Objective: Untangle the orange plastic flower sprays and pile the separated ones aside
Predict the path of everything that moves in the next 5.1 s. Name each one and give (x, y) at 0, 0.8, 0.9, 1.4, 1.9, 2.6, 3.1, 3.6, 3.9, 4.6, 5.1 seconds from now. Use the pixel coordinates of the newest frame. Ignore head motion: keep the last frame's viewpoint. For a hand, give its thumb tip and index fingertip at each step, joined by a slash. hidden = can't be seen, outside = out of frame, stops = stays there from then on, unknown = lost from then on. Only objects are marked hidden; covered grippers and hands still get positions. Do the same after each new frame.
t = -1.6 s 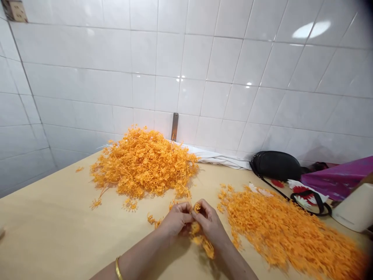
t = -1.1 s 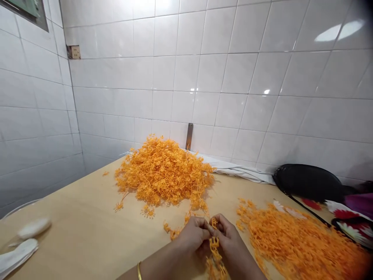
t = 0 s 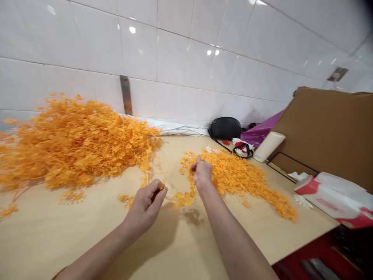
orange plastic flower spray: (180, 198) (160, 186) (156, 190) (158, 192) (155, 196) (151, 196) (153, 194) (154, 195) stops
left hand: (166, 184)/(160, 195) (153, 176)/(151, 178) (152, 176)/(150, 177) (154, 176)/(153, 180) (156, 178)/(156, 182) stops
right hand: (191, 155)/(193, 163) (161, 171)/(160, 175) (156, 180)/(155, 182) (155, 182)/(156, 183) (154, 187)/(150, 180) (161, 174)/(161, 174) (187, 156)/(170, 161) (188, 156)/(173, 160) (188, 157)/(173, 162) (188, 157)/(174, 162) (162, 173)/(161, 177)

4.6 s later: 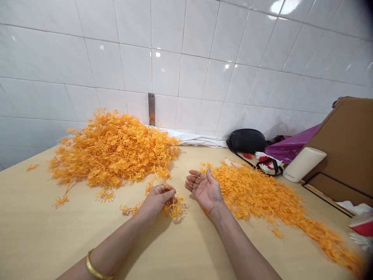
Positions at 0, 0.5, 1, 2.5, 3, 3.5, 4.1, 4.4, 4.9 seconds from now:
orange plastic flower spray: (174, 205) (173, 207) (179, 206) (183, 212) (174, 199) (180, 194) (178, 199) (175, 196) (174, 199)
left hand: (178, 190)/(175, 193) (177, 189)/(174, 192) (178, 195)/(174, 195) (181, 195)/(181, 196) (173, 187)/(172, 189) (179, 187)/(174, 190) (175, 188)/(171, 191) (170, 184)/(168, 187) (171, 184)/(167, 188)
right hand: (207, 169)/(193, 173) (182, 183)/(180, 187) (178, 189)/(179, 194) (194, 173)/(198, 180) (184, 181)/(185, 187) (184, 177)/(188, 188) (215, 169)/(216, 171) (191, 181)/(191, 177) (176, 190)/(180, 197)

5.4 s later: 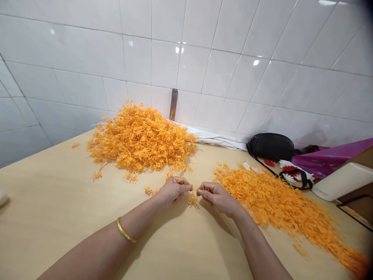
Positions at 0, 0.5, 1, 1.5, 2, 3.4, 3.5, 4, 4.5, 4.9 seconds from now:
orange plastic flower spray: (193, 198) (198, 190) (196, 184) (190, 185) (181, 178) (188, 181) (188, 184) hidden hidden hidden
orange plastic flower spray: hidden hidden hidden hidden hidden hidden hidden (180, 198) (148, 209) (111, 222)
left hand: (196, 188)/(188, 192) (198, 185)/(190, 190) (190, 173)/(185, 179) (191, 180)/(185, 186) (191, 179)/(182, 185) (186, 173)/(193, 174) (187, 174)/(194, 181) (191, 175)/(192, 182) unknown
right hand: (198, 191)/(199, 198) (202, 180)/(205, 189) (228, 169)/(228, 173) (190, 186)/(193, 193) (230, 213)/(235, 229) (181, 180)/(186, 189) (183, 182)/(187, 191) (220, 218)/(220, 222) (221, 216)/(220, 214) (195, 217)/(191, 215)

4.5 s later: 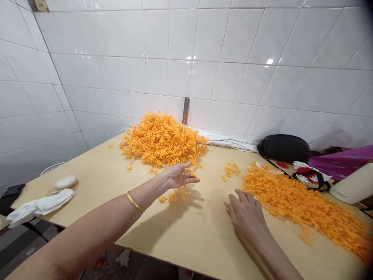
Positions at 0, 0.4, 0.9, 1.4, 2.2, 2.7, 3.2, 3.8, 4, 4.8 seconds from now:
orange plastic flower spray: (170, 192) (146, 197) (200, 198) (194, 199) (202, 193) (195, 190) (199, 192) (207, 187) (203, 186) (196, 174)
right hand: (229, 203)/(228, 202) (207, 200)/(203, 199) (205, 196)/(200, 192) (227, 189)/(227, 180) (208, 183)/(203, 185) (204, 185)/(203, 189) (206, 187)/(207, 195) (231, 197)/(229, 202) (211, 191)/(209, 195) (194, 184)/(197, 183)

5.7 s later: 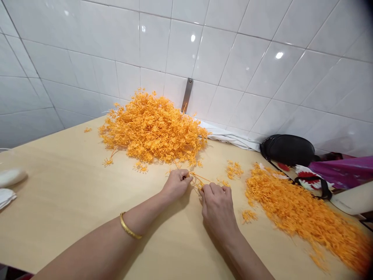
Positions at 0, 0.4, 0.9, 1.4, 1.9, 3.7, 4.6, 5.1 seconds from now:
orange plastic flower spray: (199, 183) (206, 187) (208, 190) (200, 184) (208, 187) (205, 194) (199, 182) (200, 183)
left hand: (194, 178)/(185, 184) (190, 177)/(184, 182) (192, 183)/(186, 186) (190, 185)/(186, 188) (189, 181)/(183, 184) (209, 179)/(206, 179) (202, 168)/(198, 170) (201, 167)/(198, 171)
right hand: (205, 192)/(202, 198) (257, 236)/(256, 234) (224, 206)/(223, 200) (200, 186)/(197, 185) (268, 202)/(265, 207) (208, 185)/(208, 189) (216, 177)/(212, 179) (199, 186)/(205, 188)

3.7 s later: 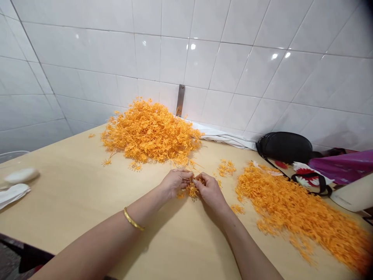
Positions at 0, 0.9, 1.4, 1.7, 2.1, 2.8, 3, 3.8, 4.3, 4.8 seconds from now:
orange plastic flower spray: (192, 188) (187, 178) (187, 178) (188, 180) (187, 186) (181, 179) (183, 182) (191, 181) (186, 176) (189, 176)
left hand: (195, 174)/(193, 175) (190, 165)/(186, 167) (190, 165)/(186, 167) (193, 168)/(191, 170) (193, 169)/(193, 169) (183, 160)/(186, 159) (184, 160)/(187, 158) (193, 168)/(193, 170) (187, 163)/(188, 166) (190, 164)/(191, 167)
right hand: (194, 181)/(195, 184) (201, 172)/(199, 175) (185, 181)/(192, 183) (192, 178)/(194, 186) (190, 182)/(192, 189) (196, 179)/(197, 177) (189, 183)/(190, 178) (193, 178)/(191, 182) (201, 172)/(202, 170) (185, 181)/(187, 181)

